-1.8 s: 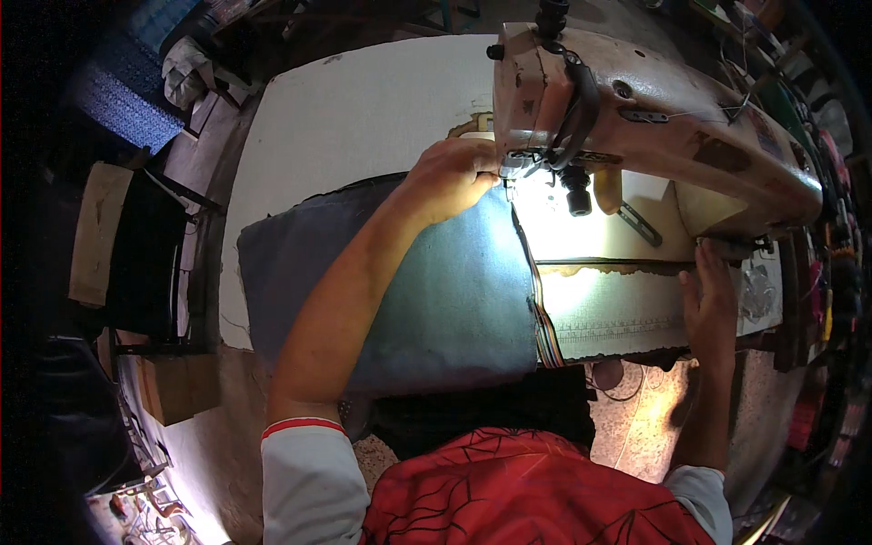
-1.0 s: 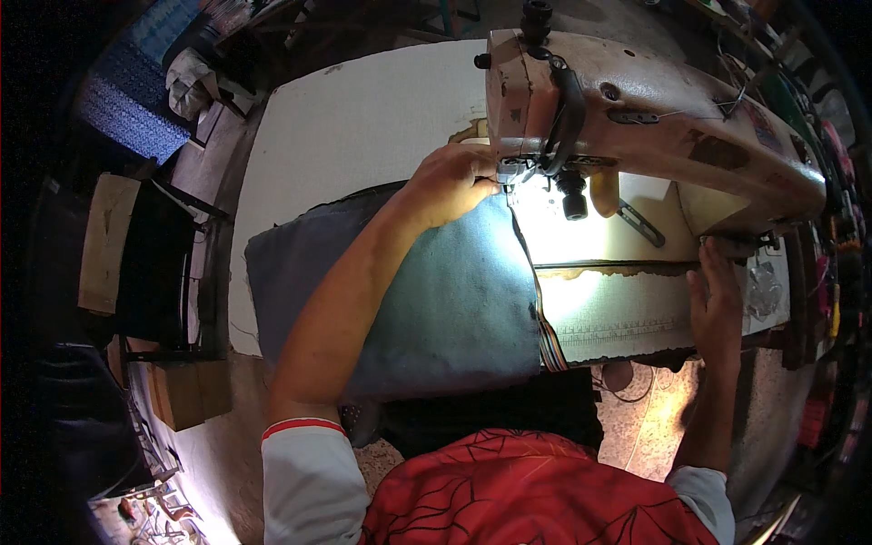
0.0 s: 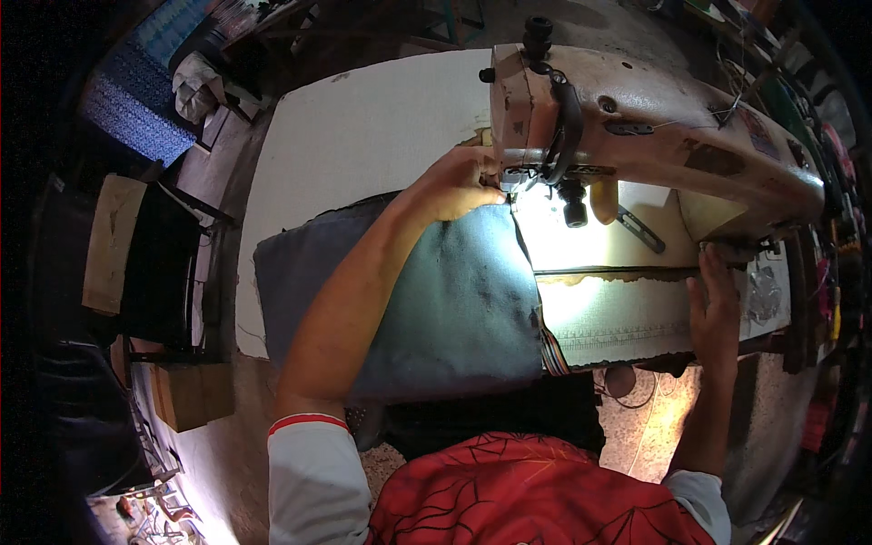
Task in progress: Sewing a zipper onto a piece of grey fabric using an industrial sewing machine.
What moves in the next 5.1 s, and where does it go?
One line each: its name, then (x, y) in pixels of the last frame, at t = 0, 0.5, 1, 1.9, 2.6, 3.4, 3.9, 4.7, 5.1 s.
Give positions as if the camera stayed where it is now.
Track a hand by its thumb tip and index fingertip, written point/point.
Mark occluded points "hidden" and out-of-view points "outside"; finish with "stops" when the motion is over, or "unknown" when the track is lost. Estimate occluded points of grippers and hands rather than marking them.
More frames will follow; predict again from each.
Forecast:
left hand: (502, 198)/(514, 177) (498, 201)/(507, 179) (503, 206)/(499, 199) (504, 217)/(501, 211) (505, 220)/(503, 214) (503, 217)/(503, 212) (503, 215)/(505, 209) (499, 215)/(503, 209) (501, 208)/(506, 196)

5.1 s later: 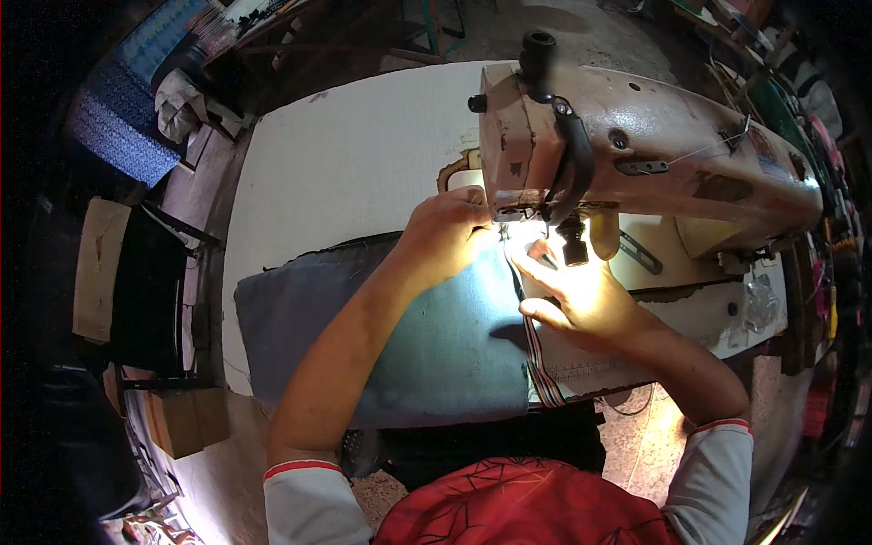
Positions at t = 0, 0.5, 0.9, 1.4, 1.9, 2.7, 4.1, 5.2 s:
striped zipper tape: (529, 327) (529, 325) (533, 322) (541, 317) (536, 313) (535, 294) (546, 302) (538, 318)
left hand: (490, 233)/(495, 221) (493, 230)/(489, 226) (494, 221)/(490, 213) (509, 364)/(512, 323) (492, 388)/(514, 368) (513, 280)/(516, 252) (524, 318)/(533, 278) (507, 395)/(515, 361)
right hand: (522, 315)/(517, 254) (568, 355)/(571, 309) (528, 322)/(529, 291) (538, 328)/(541, 305) (533, 320)/(536, 292) (556, 319)/(550, 307) (575, 343)/(564, 314) (559, 349)/(550, 326)

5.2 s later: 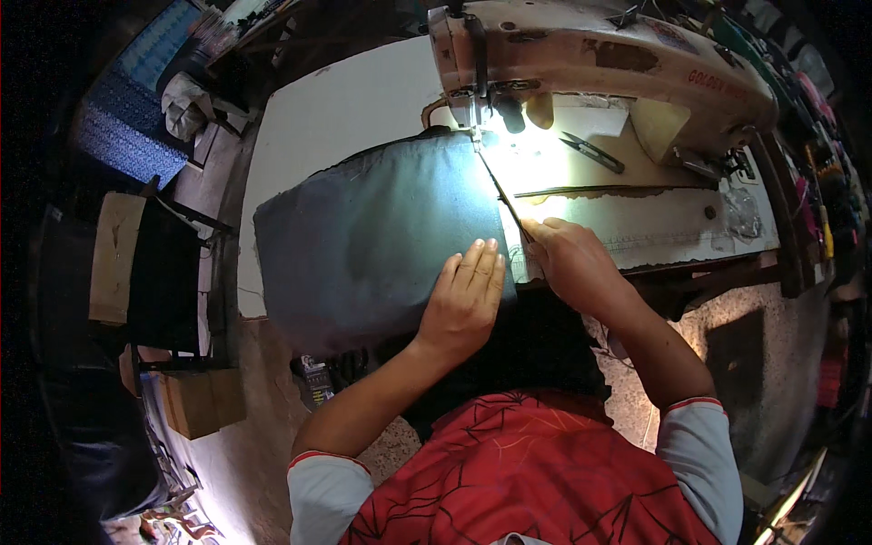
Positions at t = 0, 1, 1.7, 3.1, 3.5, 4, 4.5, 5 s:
grey fabric panel: (384, 241) (387, 242) (379, 247) (382, 234) (380, 231) (376, 216) (373, 227) (374, 230)
striped zipper tape: (515, 218) (509, 235) (501, 227) (504, 234) (499, 220) (494, 199) (489, 195) (504, 211)
left hand: (496, 298)/(497, 258) (498, 297)/(504, 260) (493, 279)/(507, 245) (486, 234)/(493, 194) (480, 216)/(487, 180) (475, 204)/(481, 174) (481, 236)/(480, 203) (503, 272)/(496, 232)
right hand: (538, 245)/(527, 226) (524, 271)/(518, 249) (527, 278)/(516, 240) (525, 297)/(513, 259) (524, 279)/(508, 234) (521, 261)/(505, 219) (513, 243)/(500, 211) (524, 253)/(524, 221)

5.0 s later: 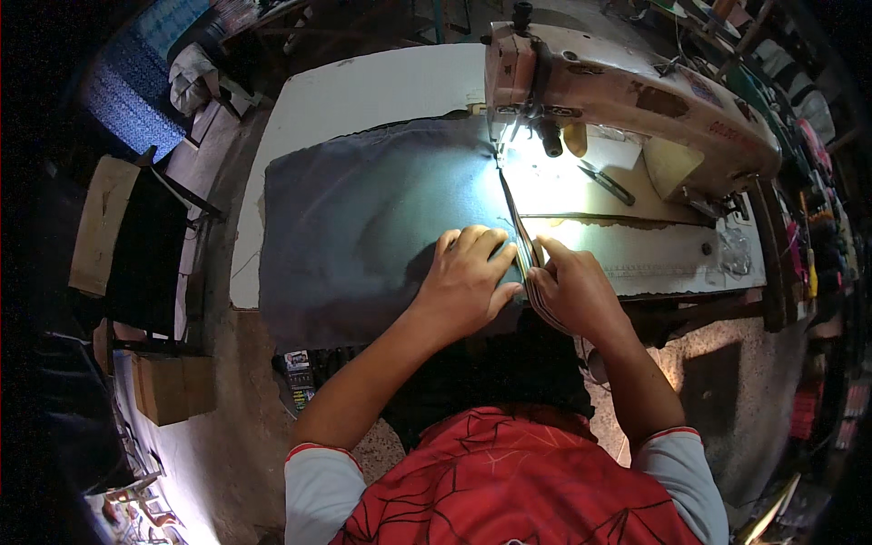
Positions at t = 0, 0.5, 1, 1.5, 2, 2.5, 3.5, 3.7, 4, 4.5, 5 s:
grey fabric panel: (388, 232) (394, 232) (393, 234) (402, 228) (406, 230) (402, 228) (395, 235) (399, 234) (400, 230) (398, 236) (394, 239)
striped zipper tape: (519, 229) (530, 217) (533, 217) (545, 231) (543, 238) (538, 231) (533, 225) (537, 226) (539, 231) (524, 237) (522, 241)
left hand: (513, 288)/(511, 249) (510, 310)/(503, 253) (525, 231)/(526, 202) (532, 249)/(538, 215) (530, 251)/(539, 220) (523, 247)/(526, 217) (529, 282)/(508, 236) (530, 273)/(515, 221) (502, 318)/(507, 286) (503, 303)/(507, 292) (509, 311)/(516, 295)
right hand: (534, 271)/(536, 240) (548, 248)/(543, 226) (565, 247)/(548, 222) (566, 262)/(558, 230) (574, 279)/(557, 249) (569, 275)/(563, 258) (560, 272)/(557, 249) (560, 272)/(558, 250) (558, 272)/(558, 246) (532, 281)/(541, 276) (532, 287)/(536, 278)

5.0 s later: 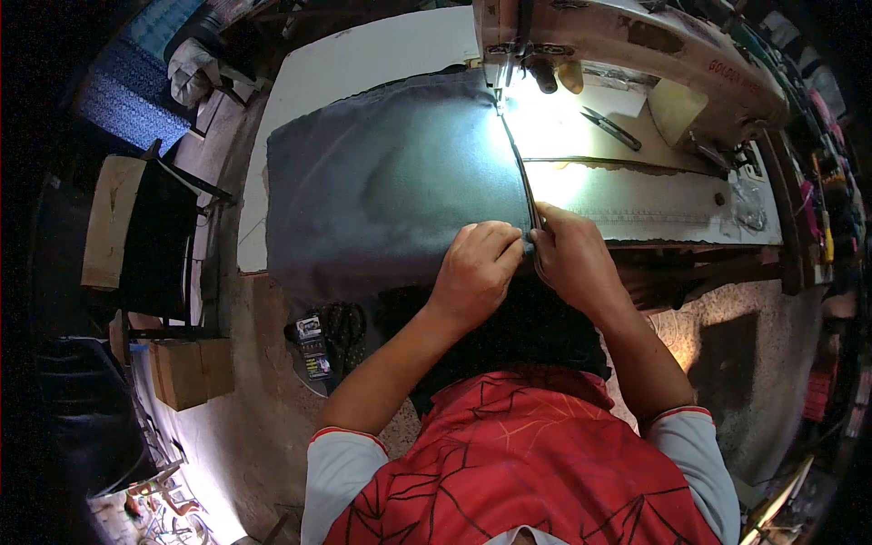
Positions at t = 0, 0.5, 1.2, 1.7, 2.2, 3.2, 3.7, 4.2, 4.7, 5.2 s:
grey fabric panel: (395, 188) (395, 187) (398, 182) (396, 185) (395, 186) (391, 176) (392, 175) (390, 175) (391, 160) (390, 145)
striped zipper tape: (526, 185) (527, 184) (522, 183) (523, 186) (516, 185) (515, 188) (516, 181) (514, 169) (509, 152) (505, 139)
left hand: (516, 258)/(522, 240) (520, 226)/(522, 184) (495, 262)/(506, 242) (513, 267)/(522, 224) (510, 268)/(521, 222) (508, 194)/(511, 153) (508, 192)/(509, 149) (503, 173)/(506, 142) (501, 186)/(506, 160) (496, 160)/(499, 141)
right hand: (538, 233)/(543, 223) (538, 232)/(541, 218) (537, 237)/(536, 224) (539, 241)/(530, 207) (530, 243)/(526, 216) (524, 259)/(525, 225) (526, 256)/(522, 222) (519, 231)/(518, 199) (526, 205)/(519, 177) (515, 179)/(512, 160)

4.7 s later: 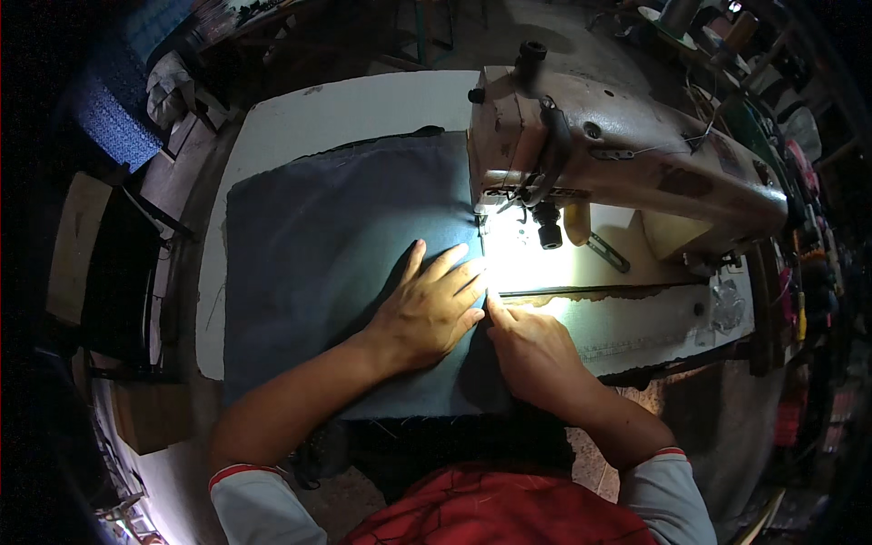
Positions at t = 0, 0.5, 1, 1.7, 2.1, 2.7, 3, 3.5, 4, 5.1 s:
grey fabric panel: (357, 275) (355, 255) (364, 267) (373, 260) (372, 257) (362, 260) (351, 267) (361, 275) stops
striped zipper tape: (488, 272) (484, 254) (500, 236) (494, 225) (492, 225) (494, 252) (490, 272) (504, 294) stops
left hand: (476, 314)/(483, 281) (472, 282)/(477, 257) (478, 135)/(467, 111) (488, 125)/(496, 106) (483, 122)/(481, 116) (461, 196)/(455, 165) (482, 398)/(486, 345) (482, 373)/(487, 333) (486, 306)/(485, 281) (503, 326)/(490, 325)
right hand: (502, 334)/(496, 300) (492, 303)/(490, 279) (506, 308)/(503, 280) (515, 321)/(503, 286) (512, 320)/(501, 286) (504, 305)/(501, 275) (503, 322)/(502, 299) (518, 355)/(523, 336) (518, 359)/(524, 338) (589, 233)/(595, 209)

